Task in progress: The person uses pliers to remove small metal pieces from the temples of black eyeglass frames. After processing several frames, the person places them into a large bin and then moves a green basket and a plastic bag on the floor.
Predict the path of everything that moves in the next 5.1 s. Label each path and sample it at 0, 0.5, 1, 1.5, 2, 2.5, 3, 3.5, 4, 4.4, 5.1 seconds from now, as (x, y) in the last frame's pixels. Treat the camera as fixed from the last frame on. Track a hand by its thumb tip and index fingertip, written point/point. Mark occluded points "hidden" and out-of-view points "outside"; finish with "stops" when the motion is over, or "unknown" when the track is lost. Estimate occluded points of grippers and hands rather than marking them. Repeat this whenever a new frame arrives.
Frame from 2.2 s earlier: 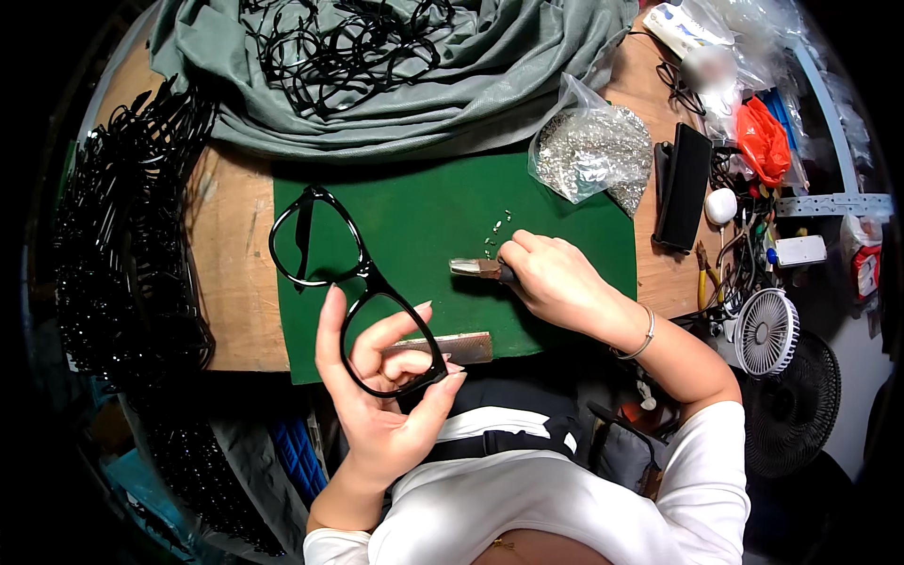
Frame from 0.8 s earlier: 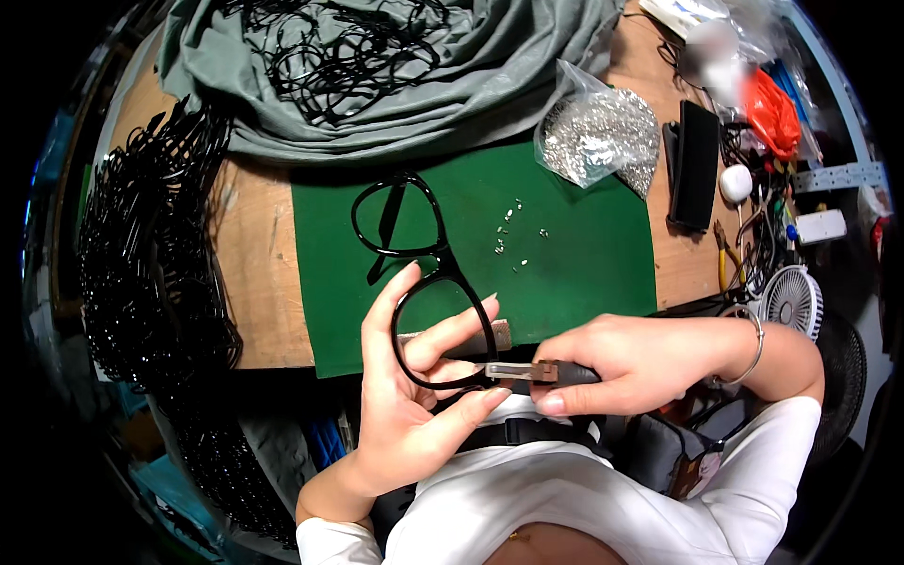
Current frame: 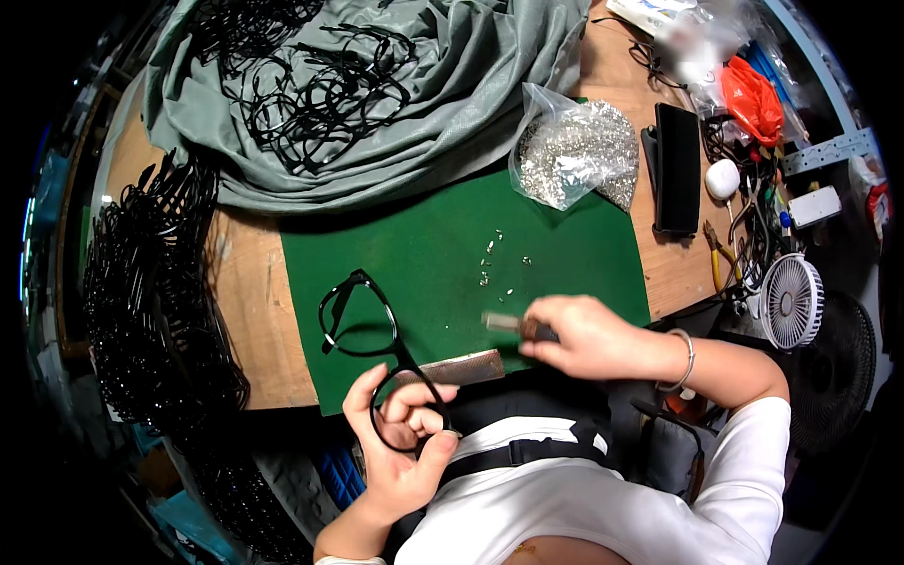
pliers with dark handles: (525, 328) (490, 291) (513, 299) (498, 305) (493, 309) (517, 327) (521, 388) (539, 369) (534, 310) (524, 315) (523, 302)
black eyeglass frame: (401, 353) (480, 383) (486, 380) (481, 422) (478, 419) (467, 441) (477, 451) (478, 445) (333, 326) (327, 343) (317, 368)
black eyeglass frame: hidden hidden hidden hidden hidden hidden hidden hidden hidden (294, 116) (357, 355)
left hand: (452, 430)/(377, 362) (484, 427)/(475, 392) (508, 388)/(470, 337) (497, 433)/(478, 360) (498, 431)/(473, 363) (482, 454)/(473, 383) (481, 459)/(486, 398) (480, 450)/(481, 387) (354, 347)/(344, 315) (322, 137)/(304, 128) (400, 446)/(324, 364)
right hand: (529, 349)/(532, 331) (518, 300)/(518, 290) (477, 330)/(487, 326) (479, 342)/(482, 355) (469, 359)/(481, 357) (494, 372)/(502, 370) (518, 424)/(529, 398) (538, 406)/(553, 388) (524, 333)/(524, 321) (521, 340)/(523, 330) (540, 319)/(532, 288)

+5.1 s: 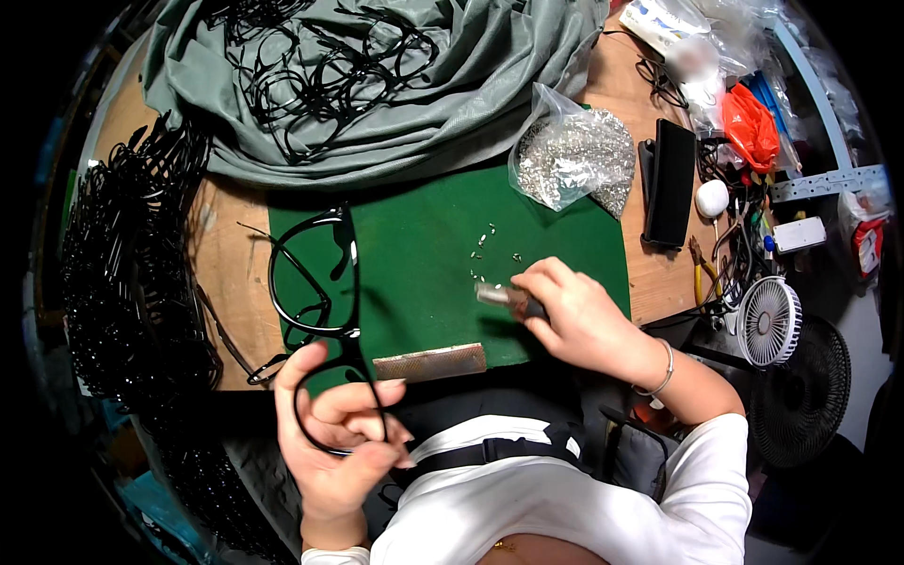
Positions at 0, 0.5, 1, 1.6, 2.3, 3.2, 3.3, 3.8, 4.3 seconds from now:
pliers with dark handles: (514, 298) (478, 262) (534, 286) (525, 300) (529, 385) (514, 301) (496, 290) (498, 303) (529, 321)
black eyeglass frame: (349, 339) (380, 320) (415, 274) (440, 266) (448, 280) (456, 345) (453, 347) (466, 390) (487, 389)
left hand: (391, 438)/(311, 347) (432, 449)/(321, 322) (491, 373)/(386, 292) (506, 369)/(413, 284) (492, 396)/(405, 289) (483, 418)/(419, 345) (484, 430)/(414, 335) (471, 399)/(457, 356) (500, 395)/(470, 342)
right hand: (529, 316)/(524, 285) (496, 286)/(503, 270) (517, 316)/(522, 298) (503, 342)/(502, 342) (520, 418)/(535, 392) (532, 319)/(532, 297) (517, 308)/(517, 291) (514, 320)/(515, 305) (490, 344)/(499, 334)

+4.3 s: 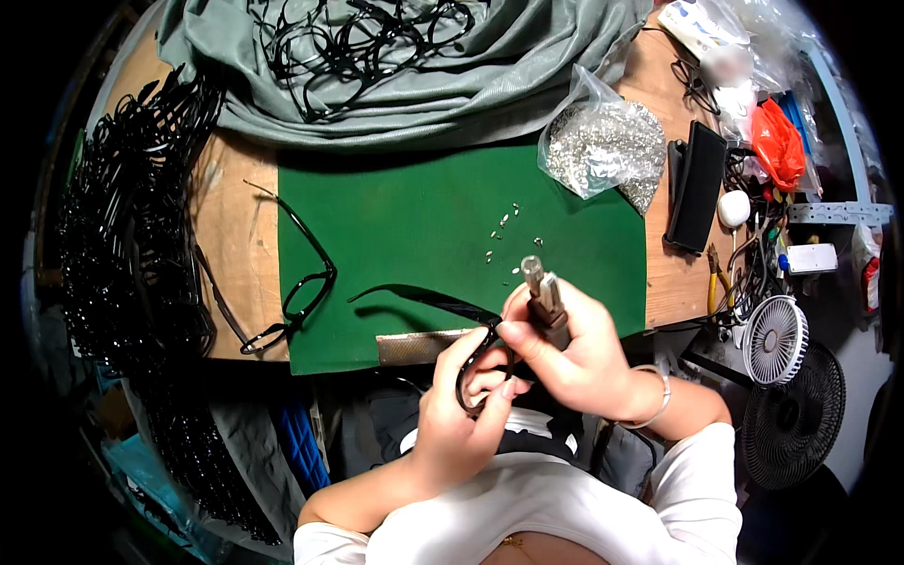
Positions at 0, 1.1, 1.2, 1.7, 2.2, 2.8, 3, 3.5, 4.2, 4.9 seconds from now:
pliers with dark handles: (548, 311) (540, 373) (535, 373) (547, 348) (537, 302) (532, 309) (531, 329) (538, 277) (597, 315) (577, 328)
black eyeglass frame: (500, 381) (486, 433) (486, 434) (485, 433) (343, 307) (306, 309) (295, 309) stops
black eyeglass frame: hidden hidden hidden hidden hidden (339, 77) (472, 103) (430, 273) (463, 244) (472, 251)
left hand: (508, 386)/(482, 327) (481, 442)/(490, 374) (479, 444)/(489, 377) (481, 435)/(489, 364) (375, 320)/(361, 282) (353, 93)/(340, 79) (418, 70)/(426, 94) (471, 394)/(389, 292) (525, 358)/(437, 263) (515, 394)/(431, 264)
right hand: (505, 332)/(515, 321) (537, 410)/(553, 397) (536, 409)/(556, 396) (558, 402)/(561, 387) (530, 327)/(536, 311) (528, 331)/(532, 312) (548, 342)/(534, 310) (552, 301)/(550, 273) (541, 341)/(549, 329) (544, 386)/(532, 366)

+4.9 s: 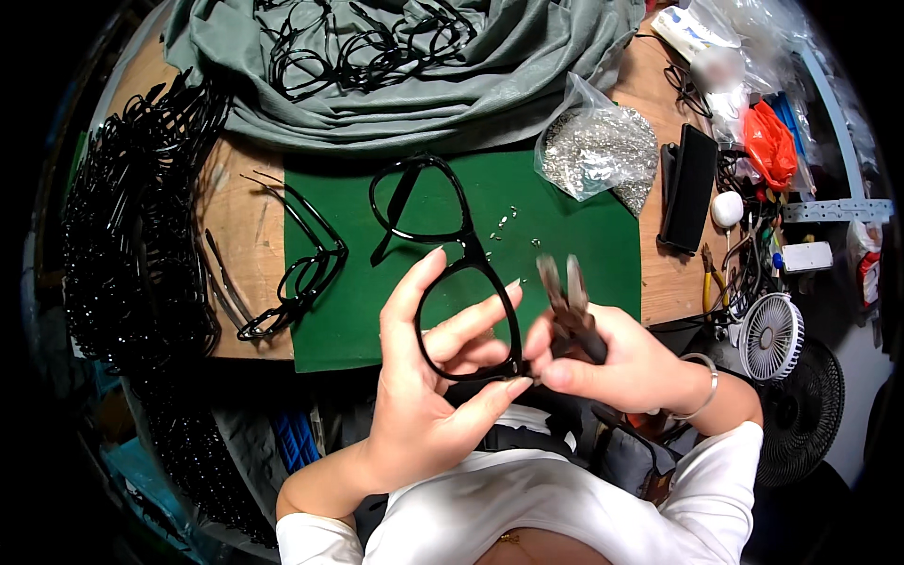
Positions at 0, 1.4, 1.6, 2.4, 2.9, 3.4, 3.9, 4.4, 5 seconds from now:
pliers with dark handles: (572, 318) (530, 278) (520, 283) (538, 272) (558, 308) (537, 365) (553, 334) (530, 293) (529, 301)
black eyeglass frame: (473, 247) (475, 330) (479, 355) (503, 370) (489, 412) (496, 422) (499, 422) (328, 295) hidden
left hand: (515, 381)/(435, 259) (485, 407)/(436, 322) (478, 426)/(448, 324) (507, 382)/(487, 315) (483, 419)/(491, 353) (485, 430)/(502, 371) (489, 421)/(505, 359) (374, 301)/(363, 271) (401, 69)/(386, 52)
right hand: (542, 372)/(531, 356) (545, 300)/(546, 280) (544, 296)/(544, 282) (501, 309)/(503, 317) (540, 342)/(539, 359) (535, 398)/(540, 388) (554, 371)/(568, 373) (519, 318)/(528, 305) (523, 325)/(526, 306)

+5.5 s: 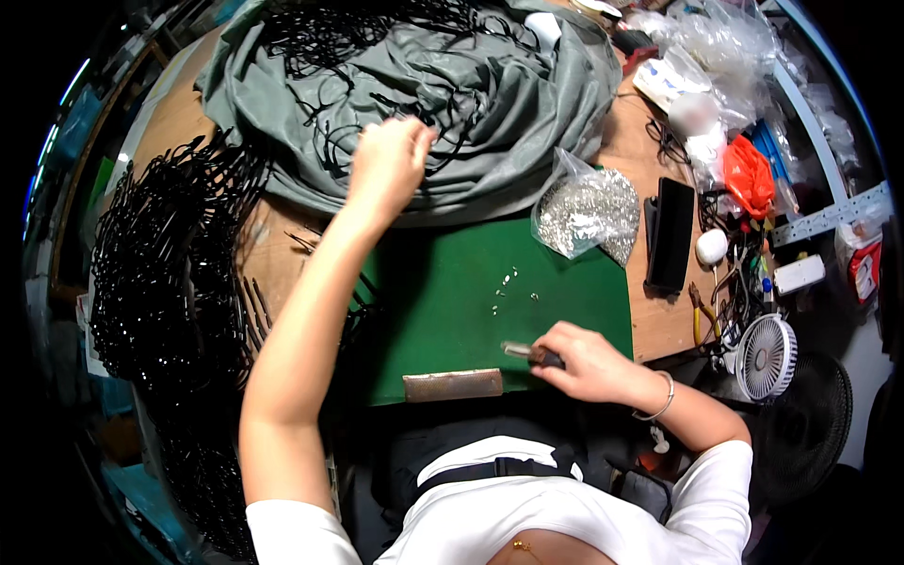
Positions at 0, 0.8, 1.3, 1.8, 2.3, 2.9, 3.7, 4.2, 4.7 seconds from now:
pliers with dark handles: (537, 355) (526, 298) (518, 314) (567, 345) (539, 333) (489, 313) (564, 319) (543, 335) (551, 345)
black eyeglass frame: (424, 134) (459, 347) (455, 331) (466, 304) (497, 292) (347, 339) (481, 295) (487, 297) (491, 299)
left hand: (433, 134)/(417, 139) (494, 433)/(416, 347) (504, 421)/(418, 332) (527, 386)/(451, 321) (524, 384)/(468, 295) (445, 434)/(304, 337) (532, 378)/(465, 306) (529, 397)/(455, 302) (529, 397)/(459, 305)
right hand: (543, 367)/(543, 348) (539, 317)/(542, 304) (537, 327)/(542, 316) (527, 370)/(532, 363) (517, 368)/(508, 360) (510, 323)/(506, 310) (534, 358)/(535, 354) (528, 369)/(526, 381) (525, 375)/(532, 377)

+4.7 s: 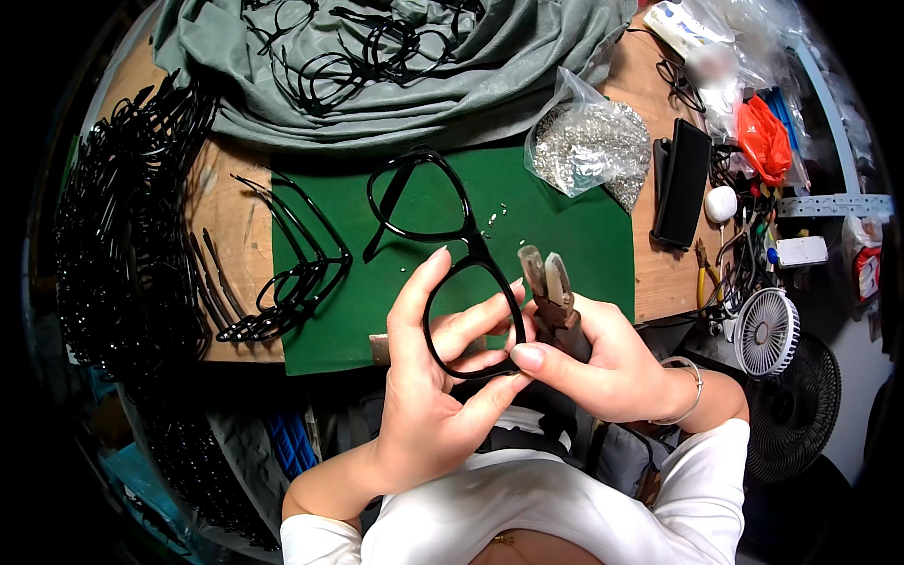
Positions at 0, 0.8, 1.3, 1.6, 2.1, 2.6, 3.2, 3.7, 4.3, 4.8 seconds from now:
pliers with dark handles: (555, 311) (515, 375) (526, 362) (519, 362) (419, 315) (522, 251) (502, 260) (528, 258) (518, 271) (535, 362)
black eyeglass frame: (475, 246) (455, 258) (454, 247) (459, 243) (337, 368) (433, 406) (484, 372) (497, 365) (491, 404) (477, 419)
left hand: (523, 376)/(431, 254) (486, 388)/(410, 262) (486, 376)/(415, 253) (485, 376)/(412, 248) (382, 521)/(252, 340) (438, 490)/(425, 385) (486, 380)/(472, 326) (501, 377)/(481, 315) (489, 415)/(475, 335) (469, 432)/(476, 364)
right hand: (520, 352)/(528, 352) (515, 404)/(532, 375) (526, 396)/(513, 371) (513, 402)/(519, 371) (435, 328)/(416, 278) (525, 275)/(527, 254) (519, 278)/(521, 261) (492, 304)/(497, 309) (493, 325)/(496, 335) (531, 394)/(535, 373)

